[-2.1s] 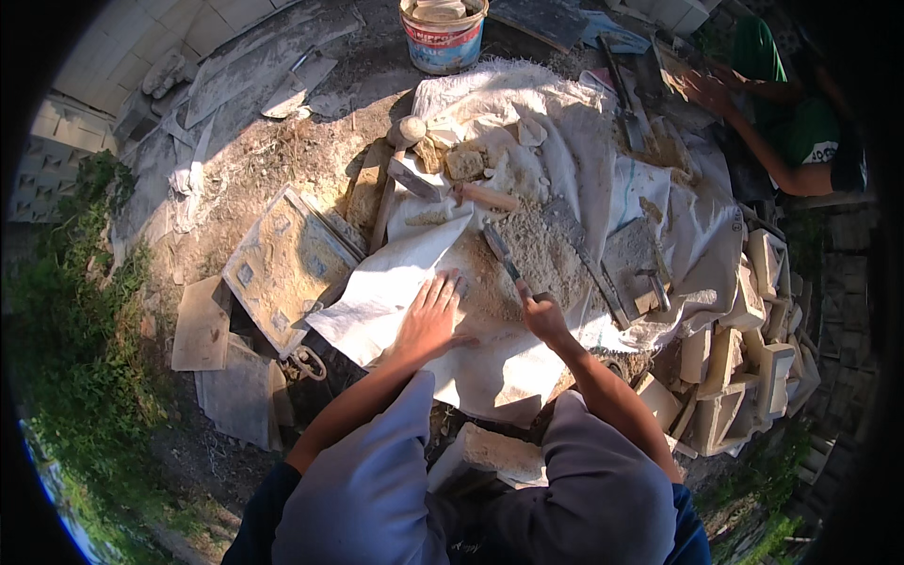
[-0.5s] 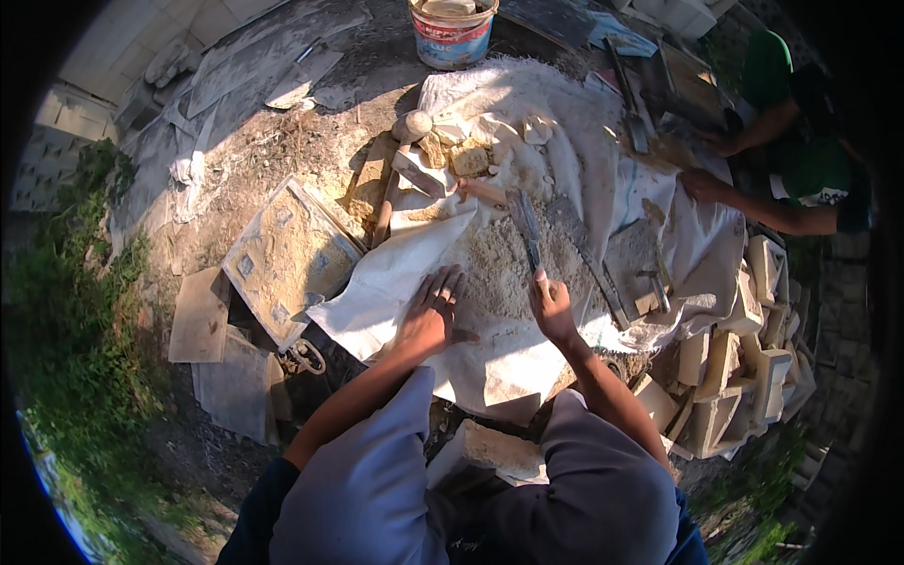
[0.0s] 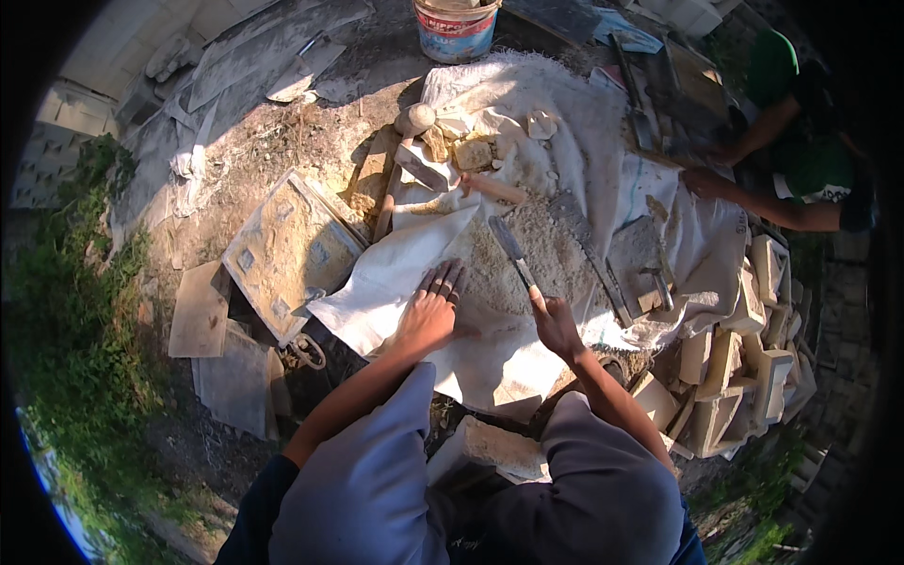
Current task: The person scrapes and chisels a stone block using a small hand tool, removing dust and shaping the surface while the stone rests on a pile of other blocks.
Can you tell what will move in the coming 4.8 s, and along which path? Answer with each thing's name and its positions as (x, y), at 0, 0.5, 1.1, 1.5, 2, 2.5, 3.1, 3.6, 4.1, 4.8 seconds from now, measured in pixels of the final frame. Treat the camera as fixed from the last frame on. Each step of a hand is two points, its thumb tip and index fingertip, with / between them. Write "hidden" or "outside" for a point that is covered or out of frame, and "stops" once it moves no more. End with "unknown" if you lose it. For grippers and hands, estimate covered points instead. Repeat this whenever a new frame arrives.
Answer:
paintbrush with dark handle: (518, 261) (509, 294) (541, 295) (566, 306) (557, 312) (561, 312) (560, 312) (560, 311) (556, 305) (554, 304)
left hand: (473, 331)/(453, 275) (475, 327)/(451, 271) (481, 332)/(455, 268) (471, 301)/(465, 276) (458, 286)/(456, 280) (460, 283)/(457, 277) (473, 280)/(473, 274) (480, 284)/(478, 279) (490, 277)/(483, 279) (502, 254)/(493, 280)
right hand: (528, 291)/(539, 322) (521, 310)/(537, 341) (565, 314)/(587, 341) (588, 320)/(612, 338) (582, 331)/(591, 339) (580, 331)/(591, 339) (580, 332)/(589, 337) (582, 332)/(590, 337) (582, 319)/(594, 323) (579, 322)/(591, 322)

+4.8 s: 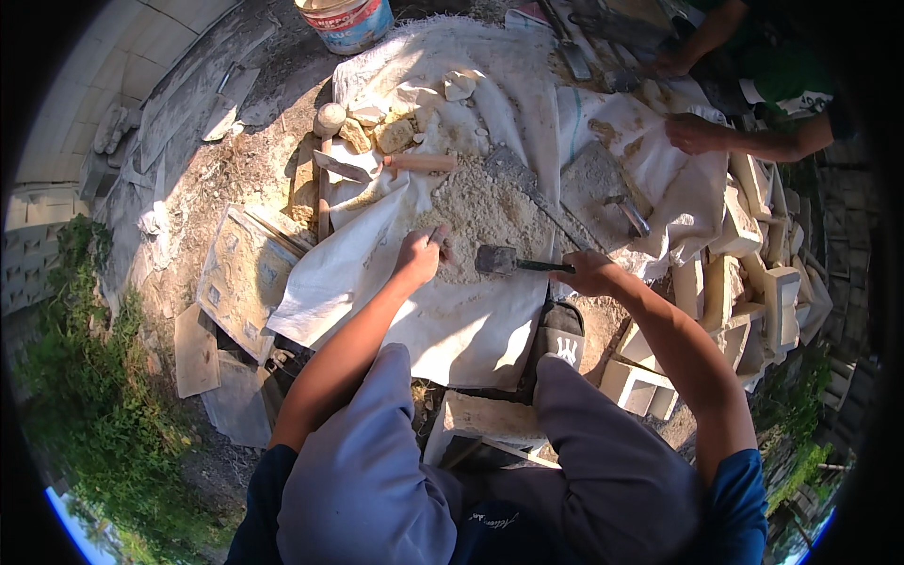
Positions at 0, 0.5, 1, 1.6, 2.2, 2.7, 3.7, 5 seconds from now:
paintbrush with dark handle: (520, 263) (514, 261) (500, 184) (525, 215) (507, 189) (516, 177) (502, 182) (482, 193)
left hand: (450, 225)/(449, 252) (451, 258)/(437, 256) (448, 280)/(435, 262) (449, 293)/(434, 257) (456, 298)/(436, 262) stops
right hand: (549, 276)/(565, 273) (524, 276)/(537, 264) (513, 193)/(530, 206) (533, 227)/(546, 237) (514, 201)/(514, 194) (525, 195)/(519, 181) (513, 199)/(506, 184) (497, 205)/(489, 184)

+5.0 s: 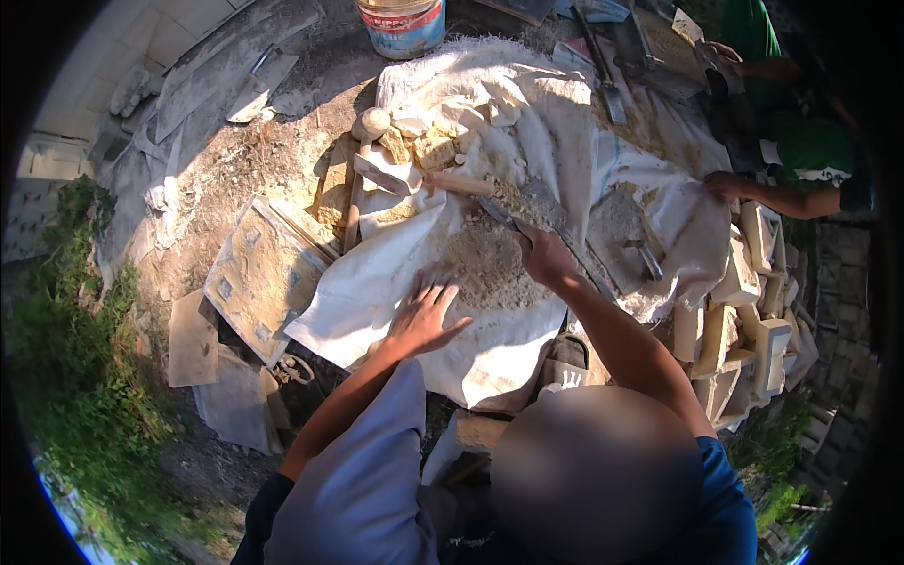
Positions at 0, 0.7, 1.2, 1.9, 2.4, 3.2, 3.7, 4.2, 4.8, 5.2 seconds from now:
paintbrush with dark handle: (508, 222) (505, 217) (502, 233) (500, 223) (489, 229) (498, 256) (496, 247) (506, 236) (531, 230) (520, 240)
left hand: (469, 322)/(451, 285) (460, 308)/(437, 260) (463, 307)/(438, 257) unknown
right hand: (522, 236)/(516, 214) (516, 231)/(508, 208) (516, 246)/(508, 223) (513, 240)/(507, 218) (504, 247)/(495, 223) (514, 271)/(505, 249) (513, 264)/(503, 244) (520, 258)/(513, 233) (536, 252)/(533, 230) (532, 266)/(528, 244)

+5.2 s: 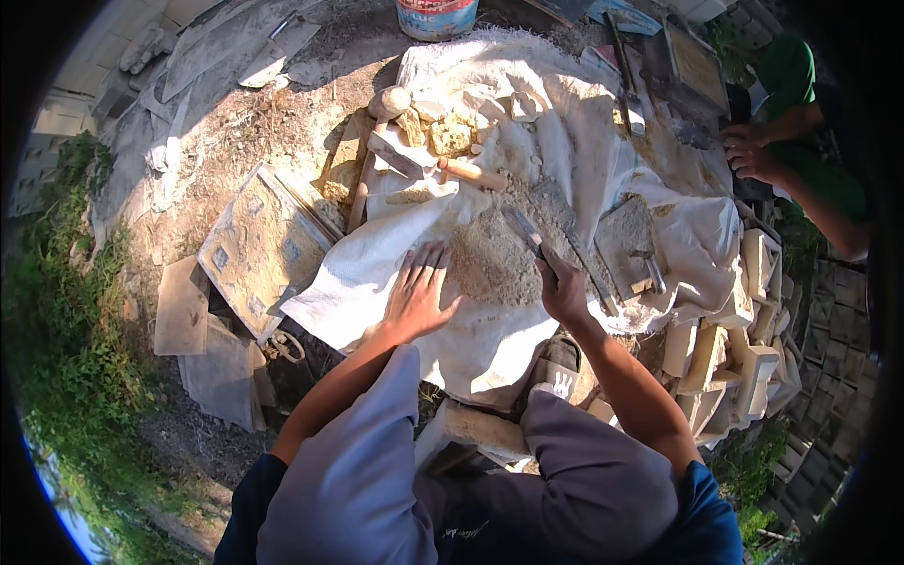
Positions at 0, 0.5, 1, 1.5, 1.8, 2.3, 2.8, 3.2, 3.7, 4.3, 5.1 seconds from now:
paintbrush with dark handle: (531, 239) (531, 237) (516, 255) (515, 257) (523, 228) (529, 239) (528, 187) (535, 168) (535, 179) (529, 202) (504, 218)
right hand: (540, 266)/(538, 243) (538, 265)/(540, 239) (526, 277)/(524, 252) (524, 275)/(521, 254) (530, 258)/(527, 231) (538, 261)/(536, 237) (530, 215)/(537, 189) (533, 199)/(541, 172) (533, 212)/(538, 186) (528, 218)/(537, 199) (514, 242)/(513, 216)

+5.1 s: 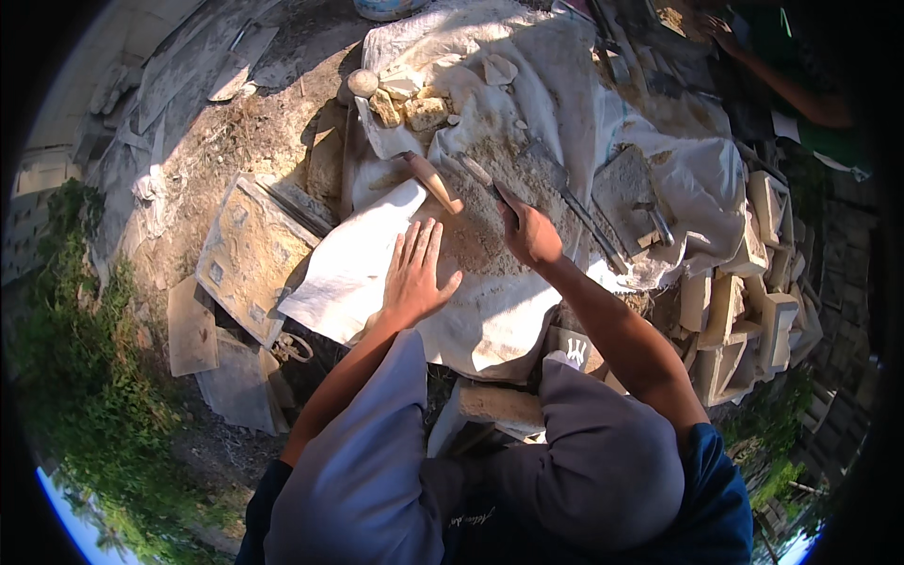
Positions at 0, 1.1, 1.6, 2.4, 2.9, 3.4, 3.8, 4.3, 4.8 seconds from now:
paintbrush with dark handle: (490, 185) (523, 140) (524, 137) (496, 156) (530, 153) (508, 203) (533, 196) (527, 193) (521, 188)
right hand: (504, 208)/(499, 181) (526, 179)/(527, 152) (528, 179)/(531, 150) (509, 190)/(506, 162) (533, 180)/(534, 159) (525, 221)/(519, 197) (543, 213)/(540, 193) (546, 216)/(539, 192) (533, 208)/(530, 181)

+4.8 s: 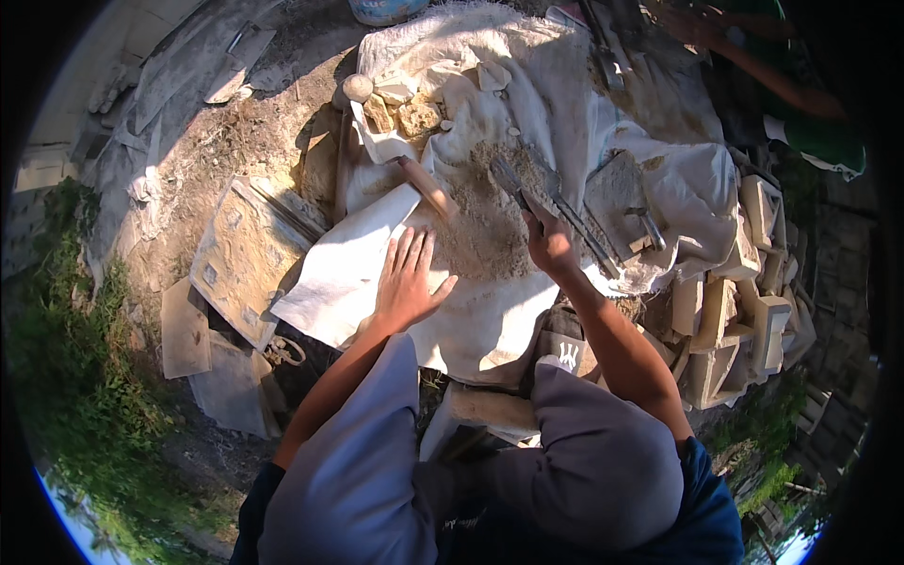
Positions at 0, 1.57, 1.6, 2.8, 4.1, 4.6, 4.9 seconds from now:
paintbrush with dark handle: (517, 194) (520, 237) (508, 244) (509, 251) (514, 271) (512, 268) (505, 282)
left hand: (454, 280)/(428, 235) (454, 278)/(429, 235) (455, 278)/(430, 234) (465, 292)/(433, 231) (465, 301)/(435, 232) unknown
right hand: (529, 213)/(526, 187) (526, 267)/(519, 239) (526, 272)/(518, 245) (523, 280)/(514, 251) (534, 296)/(524, 270) (532, 289)/(521, 262) (525, 306)/(514, 278)

